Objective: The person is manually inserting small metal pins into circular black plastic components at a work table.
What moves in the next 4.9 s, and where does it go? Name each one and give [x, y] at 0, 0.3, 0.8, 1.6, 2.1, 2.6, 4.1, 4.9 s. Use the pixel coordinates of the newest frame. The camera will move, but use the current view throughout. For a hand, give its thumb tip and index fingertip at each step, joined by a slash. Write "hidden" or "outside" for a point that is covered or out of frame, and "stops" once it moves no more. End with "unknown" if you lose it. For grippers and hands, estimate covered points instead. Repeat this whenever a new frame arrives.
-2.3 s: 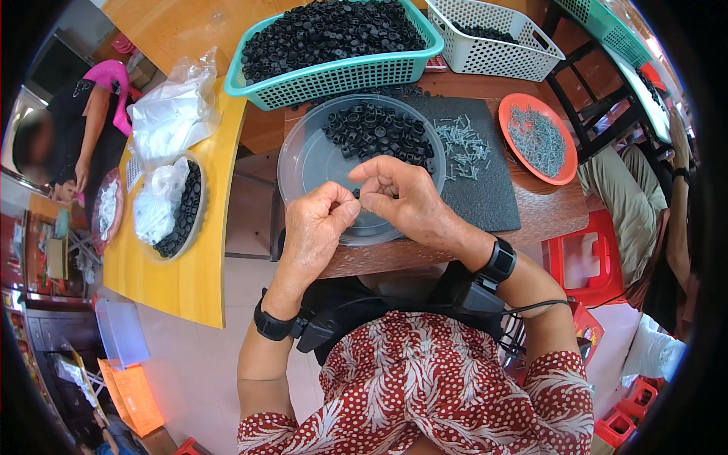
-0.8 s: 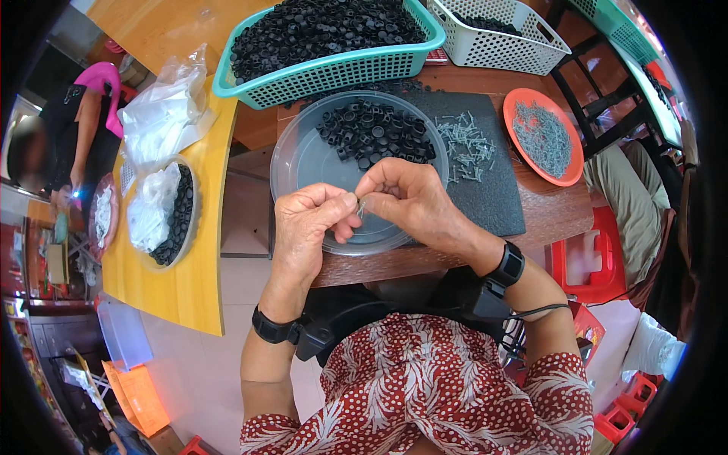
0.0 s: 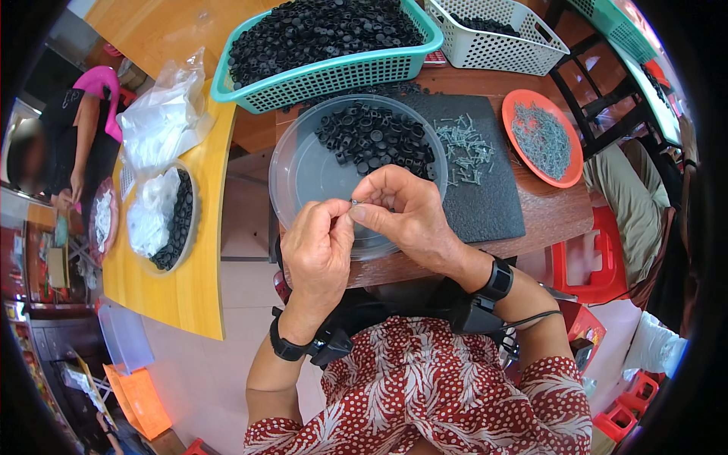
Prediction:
small metal pin with coil spring: [353, 205] [354, 208] [360, 208] [353, 211] [360, 213] [362, 215] [353, 219] [367, 225]
left hand: [348, 211]/[343, 205] [351, 215]/[344, 211] [352, 217]/[348, 213] [347, 221]/[345, 217] [352, 217]/[354, 216] [353, 218]/[357, 217] [346, 227]/[344, 221] [356, 219]/[357, 204]
right hand: [357, 211]/[358, 197] [361, 215]/[361, 192] [368, 214]/[367, 191] [361, 221]/[363, 223] [370, 222]/[378, 221] [370, 224]/[373, 220] [368, 238]/[372, 229] [382, 223]/[387, 224]

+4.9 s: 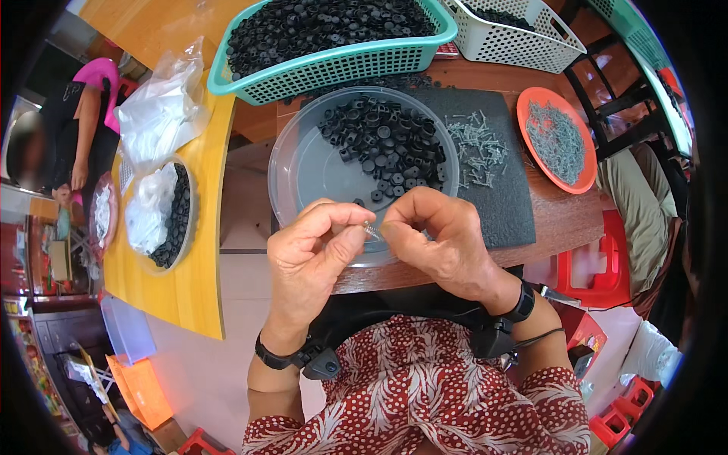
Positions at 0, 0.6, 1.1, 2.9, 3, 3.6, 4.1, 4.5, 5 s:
small metal pin with coil spring: [372, 232] [376, 238] [379, 244] [377, 244] [377, 244] [360, 226] stops
left hand: [360, 226]/[362, 209] [372, 246]/[363, 242] [367, 248]/[364, 243] [371, 248]/[363, 244] [371, 248]/[362, 243] [352, 232]/[344, 235] [353, 231]/[347, 234] [354, 233]/[349, 236] [345, 228]/[352, 237]
right hand: [389, 231]/[393, 231] [393, 235]/[397, 227] [392, 239]/[391, 237] [394, 230]/[375, 216] [393, 229]/[375, 216] [379, 220]/[375, 214] [370, 220]/[373, 222] [370, 220]/[372, 224] [375, 230]/[374, 216]

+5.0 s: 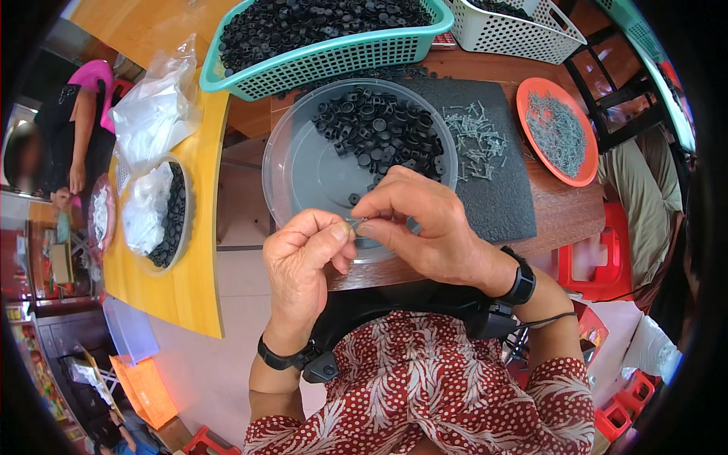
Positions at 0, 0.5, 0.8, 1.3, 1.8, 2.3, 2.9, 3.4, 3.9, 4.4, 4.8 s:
small metal pin with coil spring: [355, 224] [360, 229] [361, 225] [379, 202] [368, 215] [408, 188] [380, 213] [375, 226] [377, 235] [371, 233] [364, 229]
round black plastic cap: [354, 198] [354, 198] [354, 198] [354, 198] [354, 198] [361, 210] [370, 226] [367, 234] [365, 240] [365, 238] [366, 234]
left hand: [340, 225]/[347, 233] [352, 228]/[347, 228] [353, 229]/[347, 225] [339, 229]/[337, 221] [374, 230]/[367, 226] [353, 207]/[350, 191] [379, 237]/[370, 217] [373, 238]/[371, 225] [364, 250]/[354, 227] [367, 247]/[361, 227] [366, 242]/[357, 223]
right hand: [371, 226]/[369, 212] [376, 227]/[370, 224] [379, 224]/[369, 221] [397, 202]/[394, 198] [380, 214]/[380, 209] [420, 189]/[411, 179] [392, 218]/[392, 203] [383, 227]/[382, 216] [388, 230]/[388, 216] [383, 231]/[389, 214] [375, 230]/[381, 218]

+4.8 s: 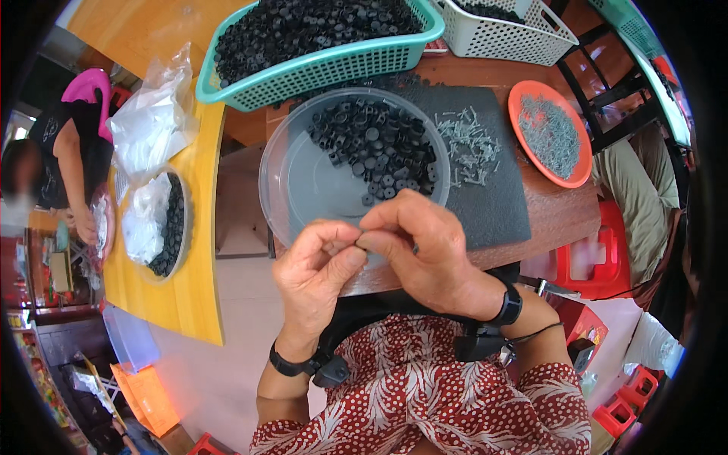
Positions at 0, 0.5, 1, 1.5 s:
small metal pin with coil spring: [358, 240] [350, 236] [342, 232] [343, 239]
round black plastic cap: [359, 245] [356, 241] [333, 235] [333, 242]
left hand: [360, 252]/[351, 234] [353, 247]/[347, 235] [328, 238]/[321, 229] [329, 247]/[322, 236]
right hand: [368, 241]/[373, 229] [373, 234]/[379, 225] [447, 182]/[444, 169] [419, 168]/[413, 160]

